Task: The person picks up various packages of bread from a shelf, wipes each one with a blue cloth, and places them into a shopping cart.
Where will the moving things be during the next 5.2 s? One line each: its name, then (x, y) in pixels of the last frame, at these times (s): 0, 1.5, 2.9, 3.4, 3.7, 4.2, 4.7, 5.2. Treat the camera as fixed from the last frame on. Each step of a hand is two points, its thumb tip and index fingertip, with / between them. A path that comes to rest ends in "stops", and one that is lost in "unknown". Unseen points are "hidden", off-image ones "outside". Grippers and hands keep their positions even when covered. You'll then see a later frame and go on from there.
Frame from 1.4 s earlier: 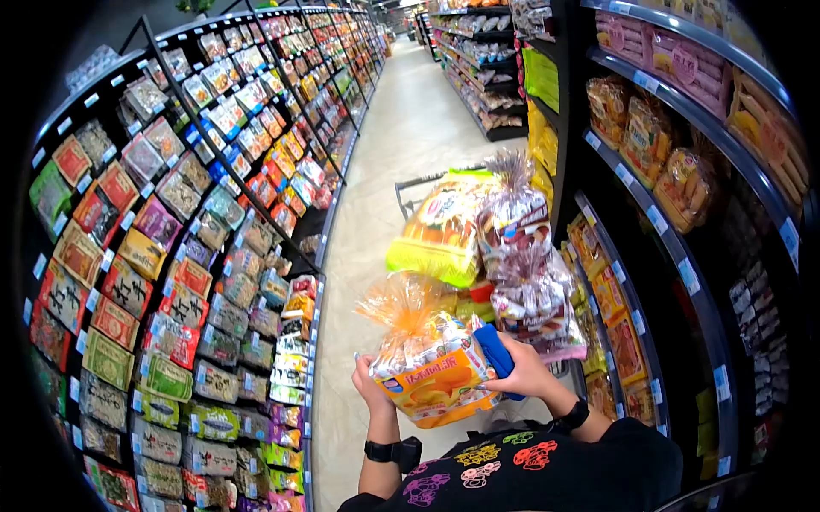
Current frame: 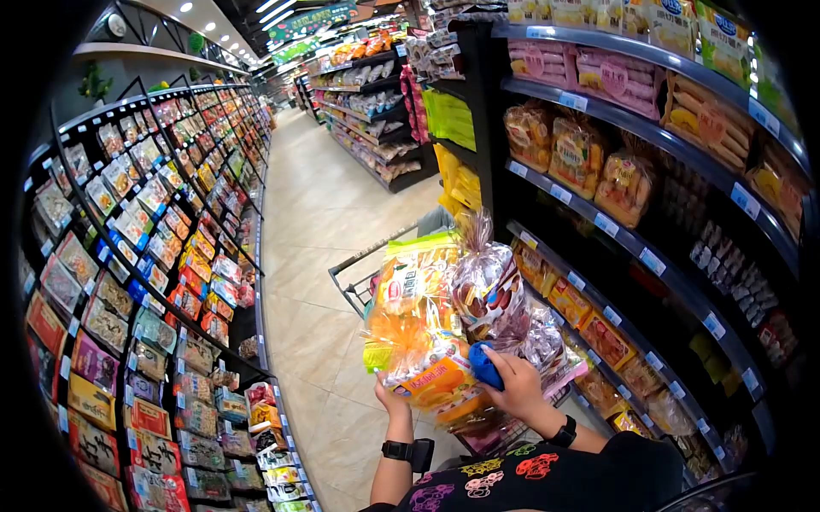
orange and white bread bag: (433, 374) (427, 360) (424, 367) (446, 354) stops
blue cloth: (484, 366) (475, 361) (483, 372) (577, 370) (753, 383) hidden (561, 470) (555, 415)
metal shopping cart: (442, 326) (442, 326) (442, 326) (442, 326) (442, 326) (442, 326) (442, 326) (454, 346)
left hand: (377, 373)/(393, 367) (387, 367)/(399, 353) (380, 393)/(403, 388) (427, 463)/(440, 463) (459, 497)/(471, 502) outside outside (481, 471)/(482, 471)
right hand: (485, 384)/(488, 349) (474, 375)/(478, 338) (479, 385)/(486, 347) (570, 373)/(543, 356) (751, 397)/(746, 418) unknown

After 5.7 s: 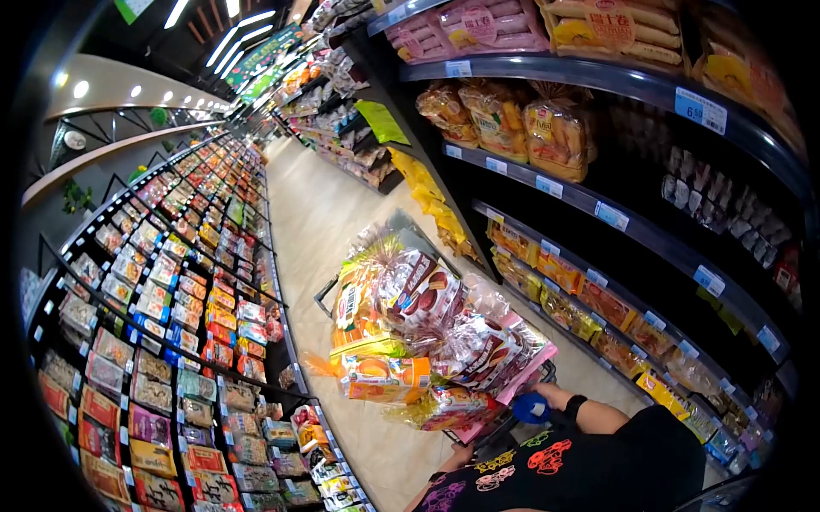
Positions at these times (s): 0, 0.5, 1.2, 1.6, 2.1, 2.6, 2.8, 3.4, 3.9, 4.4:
blue cloth: (530, 408) (527, 393) (573, 429) (587, 433) (580, 480) (594, 452) (612, 427) (554, 373) (549, 355) (556, 346)
metal shopping cart: (429, 352) (431, 339) (449, 331) (460, 334) (460, 334) (460, 334) (460, 334) (450, 329) (443, 317) (440, 292)
left hand: (471, 439)/(460, 442) (465, 426)/(476, 434) (493, 408)/(505, 425) (511, 450)/(512, 463) outside (529, 486)/(531, 492) (543, 442)/(554, 440) (469, 426)/(479, 425) (451, 386)/(465, 386) (449, 354)/(463, 361)
right hand: (531, 388)/(533, 389) (529, 373)/(526, 380) (576, 418)/(580, 417) (593, 433)/(595, 434) (585, 477)/(586, 473) (598, 450)/(596, 444) (619, 419)/(617, 421) (552, 368)/(542, 342) (545, 351)/(544, 321) (540, 331)/(545, 312)

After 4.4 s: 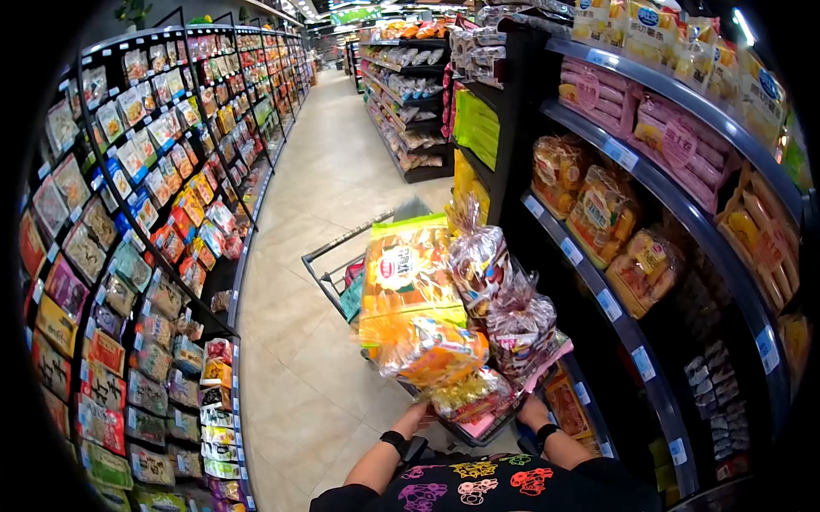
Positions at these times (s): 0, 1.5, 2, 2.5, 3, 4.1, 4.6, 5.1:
blue cloth: (525, 433) hidden (491, 412) (584, 358) (639, 326) (610, 370) (616, 321) (573, 320)
metal shopping cart: (442, 326) (424, 303) (415, 295) (427, 293) stops
gold-topped bag of mini bread rolls: (644, 270) (644, 270) (644, 270) (644, 270) (645, 267) (590, 316) (551, 325) (543, 304)
left hand: (429, 396)/(436, 408) (408, 383)/(415, 392) (411, 420)/(415, 430) (497, 384)/(511, 389) (587, 298)/(588, 286) (576, 345)/(569, 306) (540, 350)/(526, 322) (528, 336)/(511, 312)
right hand: (519, 413)/(530, 398) (505, 378)/(511, 366) (490, 400)/(495, 373) (584, 342)/(594, 345) (647, 295)/(667, 289) (606, 348)/(608, 325) (616, 315)/(634, 301) (550, 330)/(559, 320)

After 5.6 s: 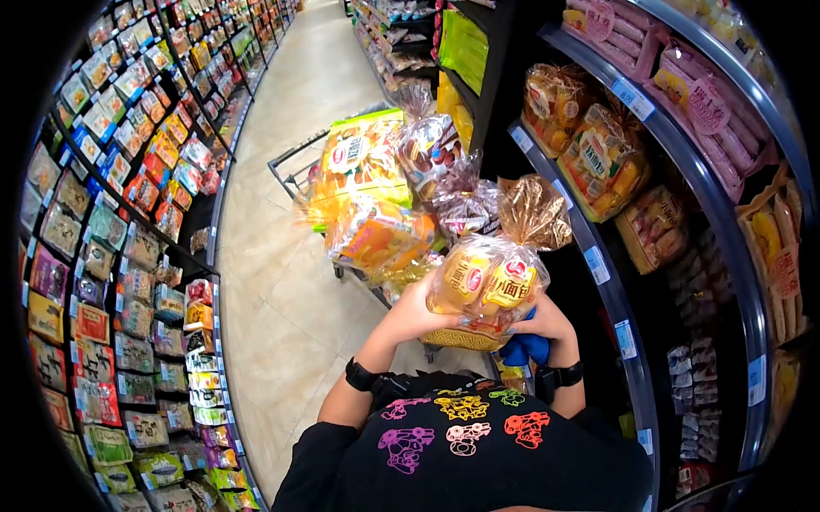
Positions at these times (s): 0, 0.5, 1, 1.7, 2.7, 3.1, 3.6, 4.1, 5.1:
blue cloth: (525, 346) (492, 385) (489, 326) (489, 356) (656, 299) (671, 269) (680, 305) (664, 337) (647, 381)
gold-topped bag of mini bread rolls: (488, 284) (462, 347) (454, 295) (444, 306) stops
gold-topped bag of mini bread rolls: (653, 228) (653, 228) (653, 228) (653, 228) (649, 236) (657, 231) (667, 240) (672, 270) (594, 319)
left hand: (464, 318)/(456, 268) (432, 373)/(419, 352) (441, 335)/(437, 312) (436, 371)/(427, 364) (636, 263)/(638, 241) (647, 292)/(650, 250) (654, 291)/(654, 265) (643, 293)/(653, 284) (576, 362)/(582, 323)
right hand: (507, 328)/(506, 284) (477, 370)/(471, 342) (485, 305)/(487, 281) (484, 333)/(494, 320) (669, 256)/(687, 252) (669, 264)/(682, 263) (666, 279)/(685, 269) (659, 313)/(675, 288) (670, 362)/(679, 344)

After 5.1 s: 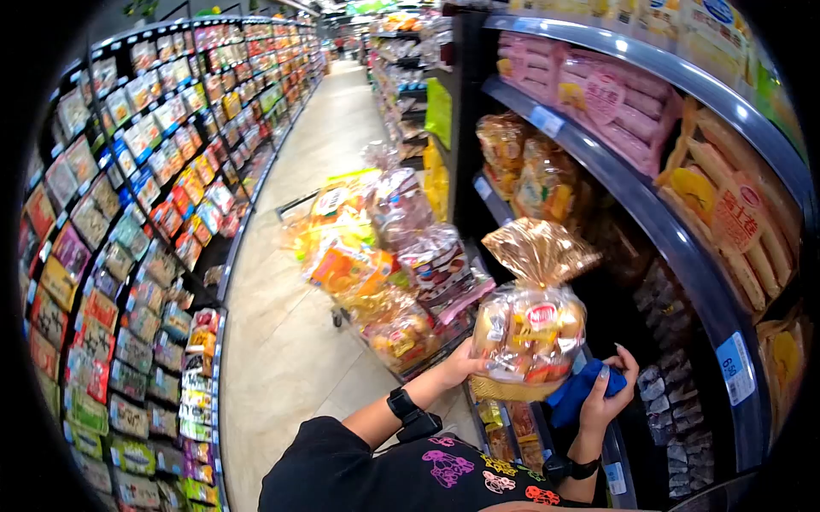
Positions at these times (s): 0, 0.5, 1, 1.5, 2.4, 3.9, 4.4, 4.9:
blue cloth: (580, 390) hidden hidden hidden (291, 479) (318, 503) (355, 487) (398, 464)
gold-topped bag of mini bread rolls: (528, 335) (447, 448) (405, 487) (371, 465) (359, 473) (375, 485) (381, 501) (375, 478)
left hand: (488, 365)/(506, 335) (368, 479)/(407, 450) (335, 511)/(359, 503) (306, 497)/(330, 483) (288, 487)/(305, 478) (336, 507)/(301, 473) outside/(348, 497) outside/(331, 484)

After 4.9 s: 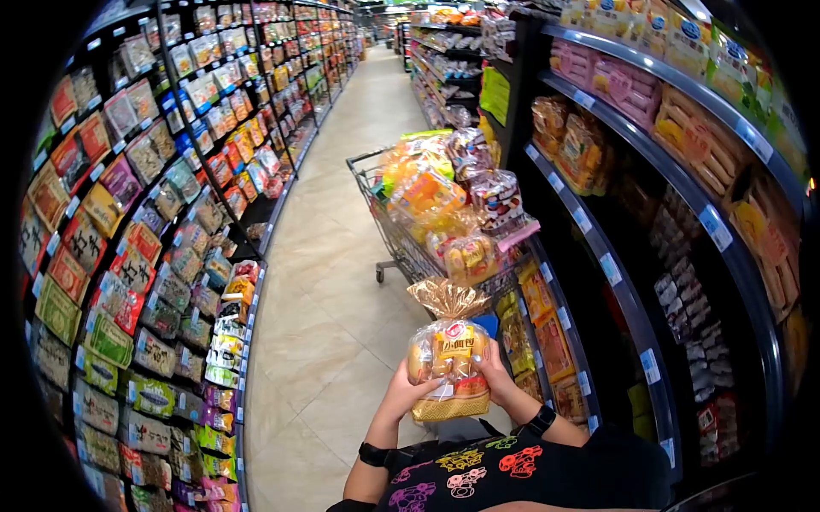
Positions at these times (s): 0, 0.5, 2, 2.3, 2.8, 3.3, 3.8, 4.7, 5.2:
blue cloth: (487, 326) (506, 331) hidden hidden hidden hidden hidden (390, 268) (324, 241)
gold-topped bag of mini bread rolls: (450, 367) (452, 361) (469, 358) (466, 364) (455, 373) (463, 371) (459, 337) (340, 251) (304, 218)
left hand: (437, 380)/(423, 353) (433, 376)/(424, 350) (449, 364)/(448, 345) (448, 369)/(446, 345) (433, 377)/(433, 358) (441, 374)/(443, 359) (436, 335)/(438, 324) (328, 256)/(324, 245) (294, 218)/(294, 209)
right hand: (475, 356)/(479, 336) (517, 330)/(508, 322) (503, 347)/(490, 345) (490, 357)/(482, 358) (483, 352)/(467, 356) (477, 361)/(457, 368) (471, 327)/(458, 330) (361, 261)/(356, 260) (312, 225)/(315, 227)

